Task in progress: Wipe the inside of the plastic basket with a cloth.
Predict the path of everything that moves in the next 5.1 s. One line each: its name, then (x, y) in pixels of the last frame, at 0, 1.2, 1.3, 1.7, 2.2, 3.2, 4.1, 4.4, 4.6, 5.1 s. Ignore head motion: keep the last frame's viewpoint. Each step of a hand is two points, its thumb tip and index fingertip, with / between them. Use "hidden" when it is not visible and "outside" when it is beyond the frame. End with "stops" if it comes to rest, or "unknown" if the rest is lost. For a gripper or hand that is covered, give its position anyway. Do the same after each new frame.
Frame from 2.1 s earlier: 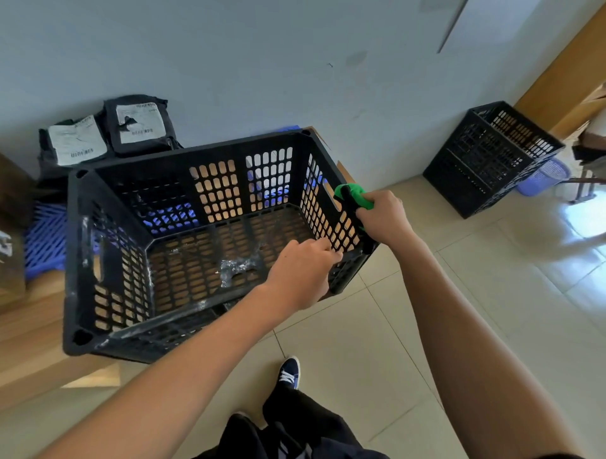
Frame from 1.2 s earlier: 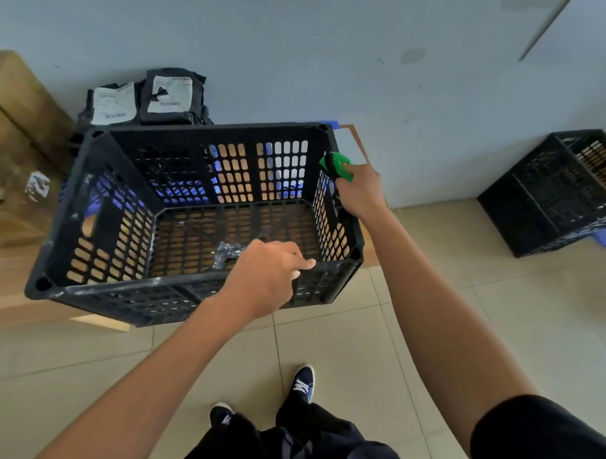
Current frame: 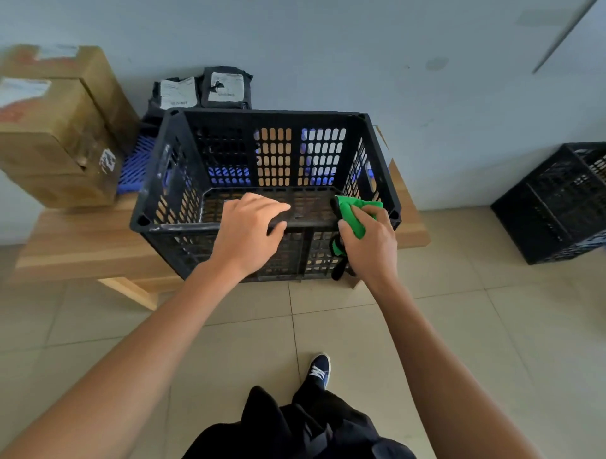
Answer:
black plastic basket: (269, 191) (268, 190) (265, 189) (259, 189) (255, 186) (248, 187) stops
green cloth with black trim: (352, 218) (285, 225) (285, 224) (183, 216) (150, 223) (320, 217) (188, 222) (219, 218) (162, 227) (247, 217)
left hand: (280, 223)/(284, 205) (160, 245)/(138, 216) (154, 245)/(137, 217) (136, 249)/(138, 222) (139, 246)/(141, 234) (141, 231)/(141, 223) (140, 233)/(140, 223) (143, 234)/(141, 222) (139, 236)/(141, 224) (154, 237)/(156, 218)
right hand: (345, 220)/(355, 207) (293, 234)/(287, 216) (293, 231)/(288, 214) (198, 219)/(190, 203) (166, 234)/(161, 223) (330, 224)/(327, 211) (197, 233)/(192, 223) (227, 230)/(222, 219) (176, 236)/(169, 223) (259, 233)/(250, 216)

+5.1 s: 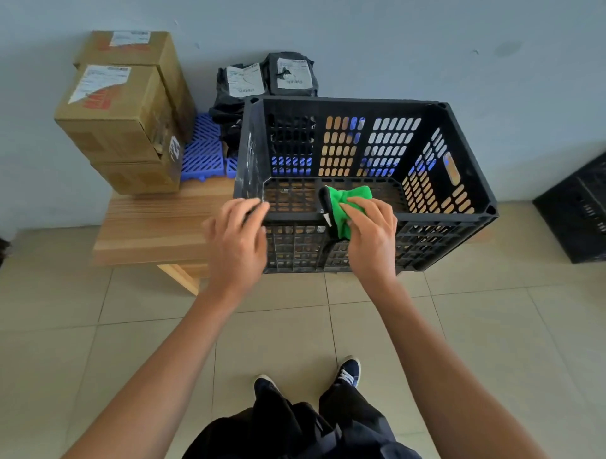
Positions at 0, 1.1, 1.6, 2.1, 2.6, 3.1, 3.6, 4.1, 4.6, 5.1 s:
black plastic basket: (352, 182) (367, 178) (369, 178) (378, 176) (369, 170) (365, 161) (356, 155) stops
green cloth with black trim: (345, 208) (385, 214) (471, 208) (393, 170) (276, 161) (229, 189) (235, 187) (232, 145) (239, 129) (235, 141)
left hand: (258, 226)/(261, 206) (345, 249)/(354, 216) (343, 248)/(353, 217) (347, 233)/(342, 211) (252, 206)/(235, 193) (256, 207)/(231, 204) (255, 210)/(223, 203) (252, 209)/(238, 203) (254, 206)/(238, 200) (246, 200)/(231, 179)
right hand: (356, 224)/(348, 207) (402, 222)/(393, 211) (490, 217)/(477, 207) (404, 161)/(391, 160) (281, 148)/(272, 150) (240, 182)/(225, 180) (237, 182)/(233, 181) (240, 141)/(233, 140) (244, 129)/(237, 128) (244, 143)/(236, 137)

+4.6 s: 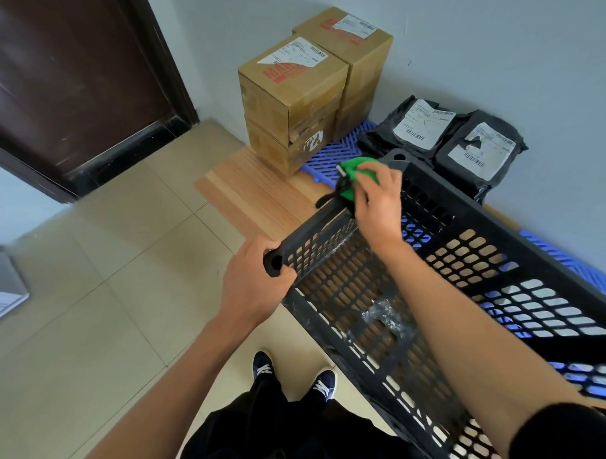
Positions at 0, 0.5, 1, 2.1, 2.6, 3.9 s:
black plastic basket: (440, 308) (447, 308) (446, 311) (443, 297) (441, 294) (437, 290)
green cloth with black trim: (353, 179) (336, 189) (389, 192) (348, 233) (370, 187) (344, 242)
left hand: (287, 268)/(280, 249) (293, 252)/(298, 222) (295, 239)/(298, 224) (328, 210)/(344, 191) stops
right hand: (356, 183)/(353, 175) (343, 197)/(342, 186) (397, 193)/(413, 174) (359, 233)/(353, 225) (367, 194)/(380, 176) (348, 239)/(348, 236)

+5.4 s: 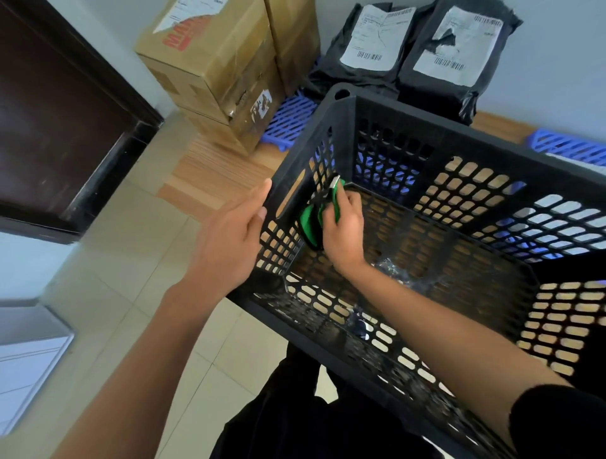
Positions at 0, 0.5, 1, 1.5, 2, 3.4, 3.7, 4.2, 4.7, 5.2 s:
black plastic basket: (426, 265) (420, 262) (418, 262) (410, 260) (420, 270) (390, 242) (390, 243) (394, 251) stops
green cloth with black trim: (319, 216) (295, 214) (307, 244) (271, 248) (292, 255) (336, 189) (334, 197) (313, 229) (305, 256) (321, 230)
left hand: (260, 209)/(264, 176) (247, 230)/(258, 193) (243, 223)/(252, 190) (237, 229)/(250, 197) (232, 225)/(243, 192) (260, 198)/(276, 158) (257, 203)/(277, 157) (259, 203)/(278, 158) (260, 197)/(276, 157) (261, 197)/(277, 157)
right hand: (331, 206)/(337, 180) (297, 215)/(301, 190) (316, 237)/(318, 224) (268, 257)/(272, 236) (295, 260)/(291, 241) (335, 204)/(340, 195) (328, 212)/(330, 207) (310, 242)/(314, 240) (308, 251)/(303, 251) (321, 240)/(329, 218)

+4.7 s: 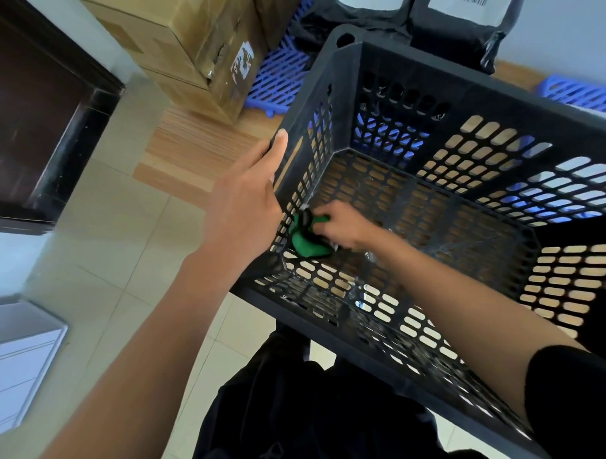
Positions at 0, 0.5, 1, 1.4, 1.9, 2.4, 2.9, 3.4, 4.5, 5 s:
black plastic basket: (421, 232) (419, 230) (417, 228) (415, 224) (418, 223) (418, 228) (422, 230) (426, 232) (439, 246) (447, 249)
green cloth with black trim: (309, 235) (323, 205) (337, 165) (322, 192) (340, 172) (297, 236) (290, 263) (331, 280) (373, 295) (387, 212)
left hand: (262, 178)/(277, 127) (262, 178)/(278, 128) (264, 180)/(279, 130) (263, 179)/(278, 129) (262, 180)/(278, 129) (261, 179)/(276, 128) (262, 178)/(276, 125) (260, 181)/(277, 128) (262, 181)/(279, 130) (279, 185)/(281, 142)
right hand: (313, 229)/(307, 229) (324, 215)/(330, 191) (349, 175)/(347, 155) (323, 214)/(323, 202) (352, 178)/(350, 160) (307, 256)/(303, 245) (302, 271)/(299, 271) (340, 276)/(336, 281) (385, 298)/(382, 294) (391, 216)/(392, 213)

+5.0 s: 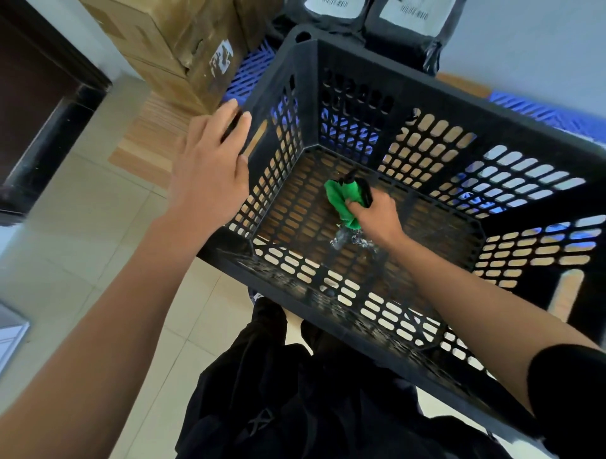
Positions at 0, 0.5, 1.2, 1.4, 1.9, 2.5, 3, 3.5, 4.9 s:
black plastic basket: (393, 227) (391, 227) (381, 237) (382, 235) (381, 232) (380, 231) (380, 231) (378, 228) (375, 235)
green cloth with black trim: (347, 199) (364, 186) (367, 199) (357, 210) (329, 257) (364, 227) (336, 252) (323, 269) (396, 203)
left hand: (238, 155)/(242, 116) (324, 202)/(330, 186) (291, 211)/(312, 206) (290, 209)/(312, 207) (287, 211)/(313, 207) (290, 212)/(310, 207) (289, 214)/(310, 209) (288, 213)/(312, 208) (295, 213)/(313, 207)
right hand: (350, 203)/(351, 200) (367, 190)/(371, 183) (378, 221)/(372, 199) (369, 228)/(360, 210) (341, 259)/(341, 260) (377, 227)/(381, 212) (354, 263)/(333, 240) (342, 275)/(323, 262) (403, 220)/(409, 208)

